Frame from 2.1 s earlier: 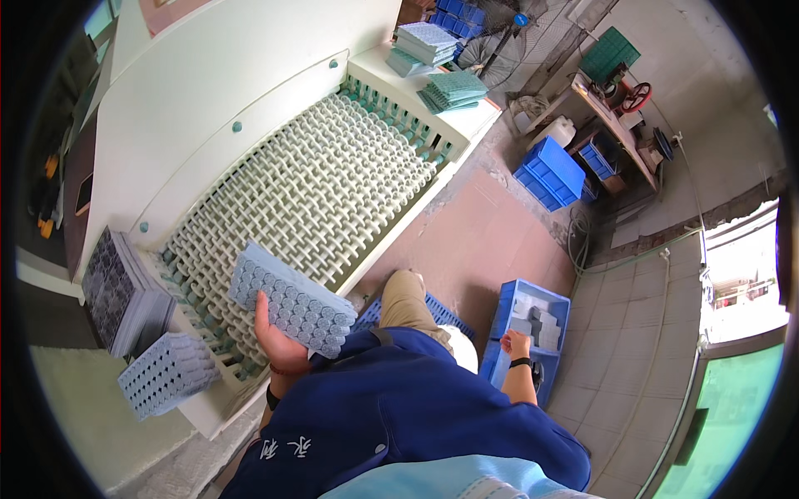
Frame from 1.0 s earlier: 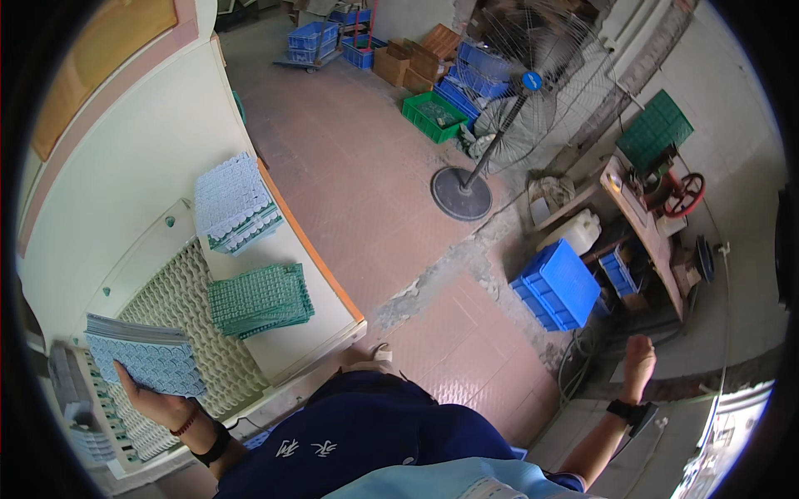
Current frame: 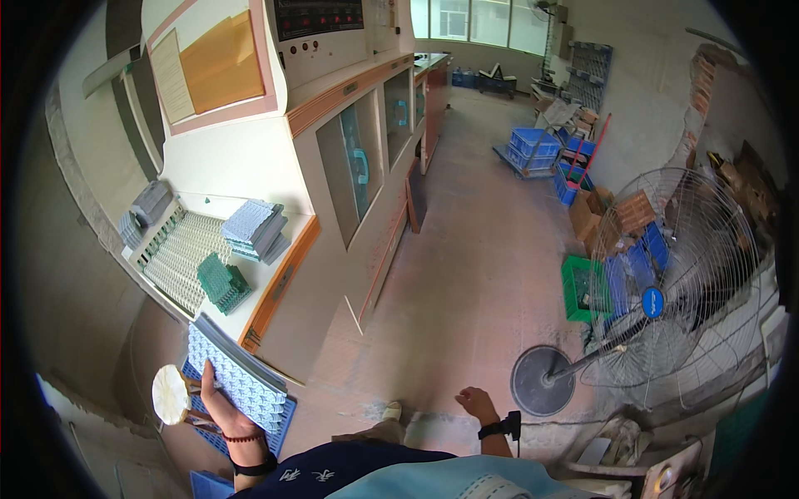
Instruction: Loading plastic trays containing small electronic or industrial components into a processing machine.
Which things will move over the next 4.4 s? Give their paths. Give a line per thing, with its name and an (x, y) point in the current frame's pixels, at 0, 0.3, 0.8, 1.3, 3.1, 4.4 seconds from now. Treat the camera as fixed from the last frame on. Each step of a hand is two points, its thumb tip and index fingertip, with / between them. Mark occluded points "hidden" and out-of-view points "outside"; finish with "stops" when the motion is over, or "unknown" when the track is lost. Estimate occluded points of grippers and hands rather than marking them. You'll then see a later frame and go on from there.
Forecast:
stack of light blue trays: (238, 378) (311, 322) (366, 219) (391, 190) (417, 156) (455, 105)
left hand: (212, 364)/(227, 348) (285, 312)/(294, 301) (348, 211)/(354, 206) (375, 187)/(377, 182) (407, 152)/(410, 150) (450, 103)/(453, 103)
right hand: (457, 401)/(463, 398) (447, 365)/(451, 362) (504, 316)/(504, 320) (510, 268)/(511, 272) (502, 243)/(504, 244) (502, 141)/(504, 141)

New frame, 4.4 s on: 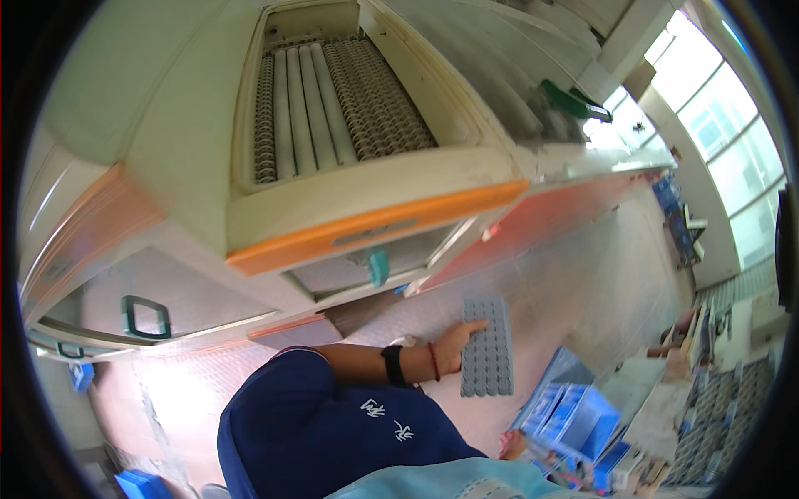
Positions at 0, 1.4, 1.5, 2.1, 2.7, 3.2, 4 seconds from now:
stack of light blue trays: (486, 347) (628, 260) (629, 257) (644, 237) (663, 236) (670, 229) (677, 198)
left hand: (488, 326)/(501, 330) (629, 245)/(630, 249) (631, 244)/(632, 247) (646, 225)/(645, 229) (663, 228)/(664, 230) (671, 223)/(672, 226) (677, 195)/(676, 196)
right hand: (516, 431)/(515, 434) (604, 342)/(604, 345) (604, 342)/(605, 345) (613, 327)/(614, 329) (628, 327)/(629, 329) (636, 318)/(636, 319) (655, 283)/(654, 285)

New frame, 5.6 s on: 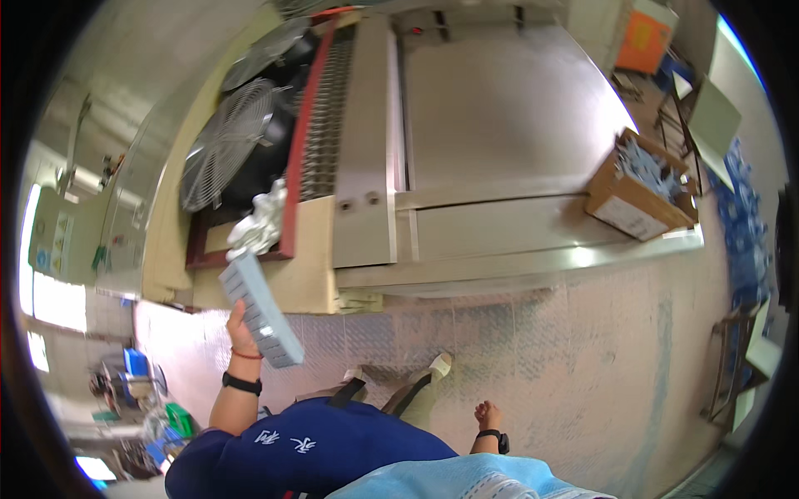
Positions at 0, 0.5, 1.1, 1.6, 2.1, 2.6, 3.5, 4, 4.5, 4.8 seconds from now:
stack of light blue trays: (262, 311) (209, 368) (178, 410) (154, 414) (143, 401) (130, 381) (119, 374) (111, 350) (112, 346) (106, 339)
left hand: (237, 305)/(253, 295) (200, 369)/(201, 351) (171, 418)/(172, 405) (149, 422)/(151, 413) (140, 408)/(142, 401) (126, 386)/(129, 382) (116, 378)/(118, 374) (109, 355)/(110, 352) (109, 349)/(110, 346) (104, 341)/(105, 339)
right hand: (486, 405)/(488, 407) (464, 382)/(463, 387) (332, 365)/(333, 370) (260, 335)/(264, 338) (205, 339)/(208, 341) (200, 334)/(202, 335) (157, 327)/(158, 330) (167, 317)/(169, 317) (125, 313)/(127, 314) (117, 316)/(118, 317)

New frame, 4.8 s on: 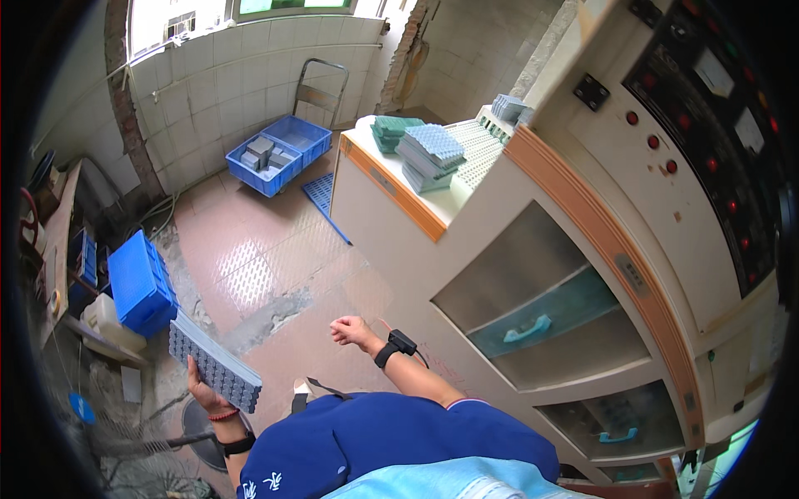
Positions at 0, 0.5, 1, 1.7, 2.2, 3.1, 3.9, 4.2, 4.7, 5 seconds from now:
stack of light blue trays: (215, 363) (205, 223) (206, 156) (301, 92) (394, 111) (451, 118) (481, 129) (477, 134) (473, 127) (471, 120)
wooden stool with round white seat: hidden (376, 134) (376, 134) (376, 134) (378, 140) (362, 149) hidden hidden hidden hidden
left hand: (189, 359)/(199, 345) (191, 216)/(199, 209) (195, 150)/(205, 148) (300, 87)/(305, 90) (354, 139)/(347, 147) (340, 147)/(334, 151) (485, 123)/(485, 131) (481, 130)/(480, 137) (478, 121)/(477, 131) (475, 114)/(474, 125)
right hand: (333, 328)/(333, 334) (243, 220)/(241, 227) (219, 145)/(216, 156) (299, 93)/(304, 99) (389, 110)/(391, 116) (444, 115)/(447, 121) (473, 126)/(473, 132) (466, 128)/(462, 136) (466, 141)/(463, 141) (475, 140)/(472, 142)

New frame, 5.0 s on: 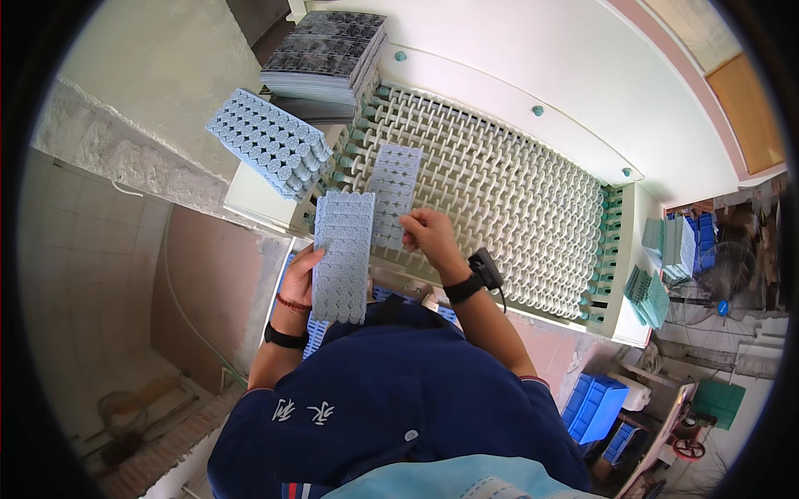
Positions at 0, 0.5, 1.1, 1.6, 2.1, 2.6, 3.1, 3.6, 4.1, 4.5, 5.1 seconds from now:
stack of light blue trays: (342, 256) (355, 237) (354, 235) (382, 231) (390, 233) (408, 231) (391, 229) (385, 236) (348, 235) (361, 233) (356, 230)
light blue perforated tray: (393, 195) (415, 114) stops
light blue perforated tray: hidden (358, 235) (457, 135) stops
light blue perforated tray: hidden hidden (475, 210) (468, 197) (484, 190) (496, 169) stops
light blue perforated tray: hidden hidden hidden (505, 213) (540, 163) stops
light blue perforated tray: hidden hidden hidden hidden hidden hidden (566, 224) (582, 198) stops
light blue perforated tray: hidden hidden hidden hidden hidden hidden hidden (419, 242) (376, 208) (387, 197) (407, 179)
light blue perforated tray: hidden hidden hidden hidden hidden hidden hidden hidden hidden (385, 229) (449, 214)
left hand: (318, 253)/(341, 240) (344, 231)/(353, 221) (337, 227)/(351, 221) (366, 221)/(382, 215) (372, 226)/(388, 218) (396, 226)/(405, 214) (374, 226)/(386, 214) (372, 230)/(381, 220) (329, 234)/(341, 221) (354, 230)/(359, 218) (347, 228)/(353, 217)
right hand: (404, 221)/(403, 227) (390, 242)/(389, 247) (493, 226)/(503, 225) (512, 234)/(507, 237) (457, 234)/(467, 213) (432, 261)/(433, 260) (568, 245)/(578, 244) (433, 254)/(433, 258) (387, 243)/(389, 249) (407, 249)/(406, 256) (528, 271)/(532, 276)

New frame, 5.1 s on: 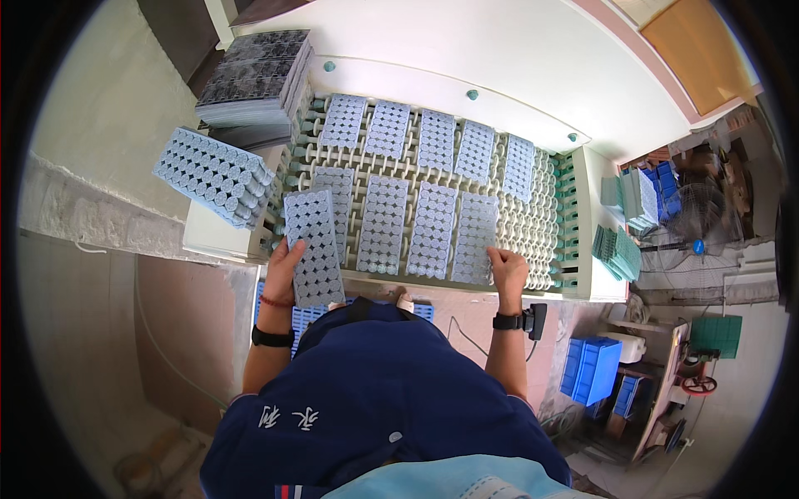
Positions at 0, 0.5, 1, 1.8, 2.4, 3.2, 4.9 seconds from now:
stack of light blue trays: (313, 247) (333, 241) (355, 241) (353, 248) (340, 257) (309, 260) (314, 254)
light blue perforated tray: (432, 230) (436, 219) (466, 204) stops
light blue perforated tray: (474, 238) (507, 227) stops
light blue perforated tray: hidden hidden hidden hidden (355, 260) (409, 223) (338, 208)
left hand: (304, 247)/(309, 234) (315, 245)/(323, 229) (341, 243)/(346, 227) (339, 249)/(346, 231) (333, 256)/(337, 243) (286, 263)/(299, 245) (307, 254)/(308, 240)
right hand: (491, 253)/(496, 256) (429, 249)/(438, 234) (388, 278)/(389, 269) (437, 255)/(443, 244) (375, 277)/(374, 281) (420, 246)/(417, 251) (373, 240)/(385, 217)

